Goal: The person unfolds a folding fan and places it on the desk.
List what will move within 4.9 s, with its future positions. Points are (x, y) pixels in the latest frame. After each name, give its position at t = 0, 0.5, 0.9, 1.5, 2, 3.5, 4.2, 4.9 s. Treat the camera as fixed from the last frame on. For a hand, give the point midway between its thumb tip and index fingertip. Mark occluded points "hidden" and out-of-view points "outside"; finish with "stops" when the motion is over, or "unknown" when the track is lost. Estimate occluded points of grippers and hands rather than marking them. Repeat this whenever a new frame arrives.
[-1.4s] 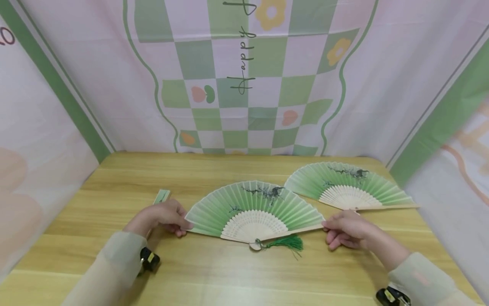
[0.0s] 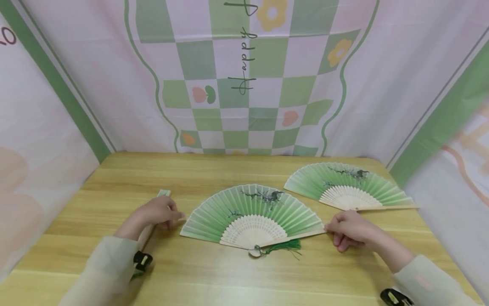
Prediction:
green folding fan with tassel: (148, 232) (148, 232) (148, 232) (148, 232) (152, 224) (193, 219) (221, 223) (240, 220)
left hand: (190, 219) (175, 201) (165, 195) (171, 203) (172, 206) (207, 191) (233, 198) (251, 195)
right hand: (338, 231) (334, 206) (320, 182) (293, 170) (279, 175) (238, 187) (243, 188) (259, 185)

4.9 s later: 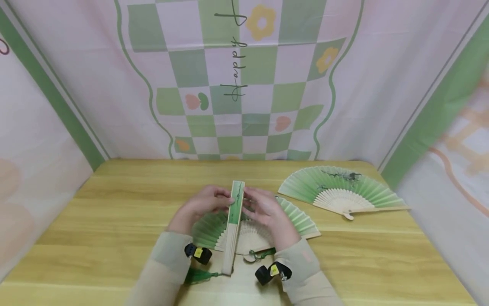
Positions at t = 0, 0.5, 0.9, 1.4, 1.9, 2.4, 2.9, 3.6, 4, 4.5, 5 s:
green folding fan with tassel: (233, 225) (235, 226) (236, 224) (238, 224) (239, 223) (241, 221) (241, 216) (240, 211) (240, 208) (242, 205) (243, 201)
left hand: (245, 200) (246, 201) (245, 200) (246, 198) (246, 198) (244, 196) (241, 193) (237, 190) (235, 189) (231, 188) (228, 187)
right hand: (253, 189) (252, 189) (253, 188) (254, 189) (256, 188) (260, 188) (265, 186) (270, 186) (274, 185) (280, 184) (287, 182)

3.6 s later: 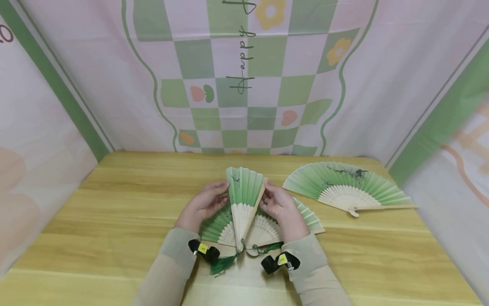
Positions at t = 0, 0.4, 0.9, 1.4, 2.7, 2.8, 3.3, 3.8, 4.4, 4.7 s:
green folding fan with tassel: (244, 206) (245, 203) (246, 200) (248, 196) (253, 187) (253, 185) (255, 181) (255, 178) (256, 172) (257, 166)
left hand: (242, 184) (239, 183) (236, 182) (233, 181) (228, 179) (227, 179) (225, 179) (223, 178) stops
right hand: (275, 181) (279, 181) (285, 180) (292, 178) (311, 177) (312, 177) (318, 178) (322, 178) (326, 179) (330, 180)

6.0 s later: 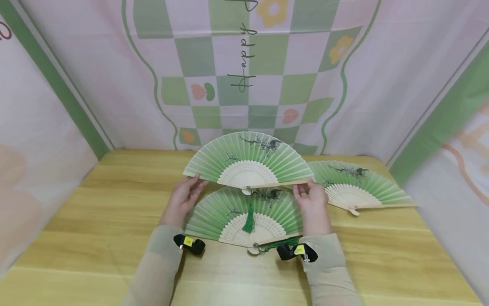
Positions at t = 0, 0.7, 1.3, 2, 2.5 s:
green folding fan with tassel: (248, 162) (226, 161) (206, 160) (174, 159) (160, 162)
left hand: (209, 176) (189, 177) (168, 176) (136, 175) (124, 179)
right hand: (321, 177) (298, 173) (276, 168) (246, 167) (230, 166)

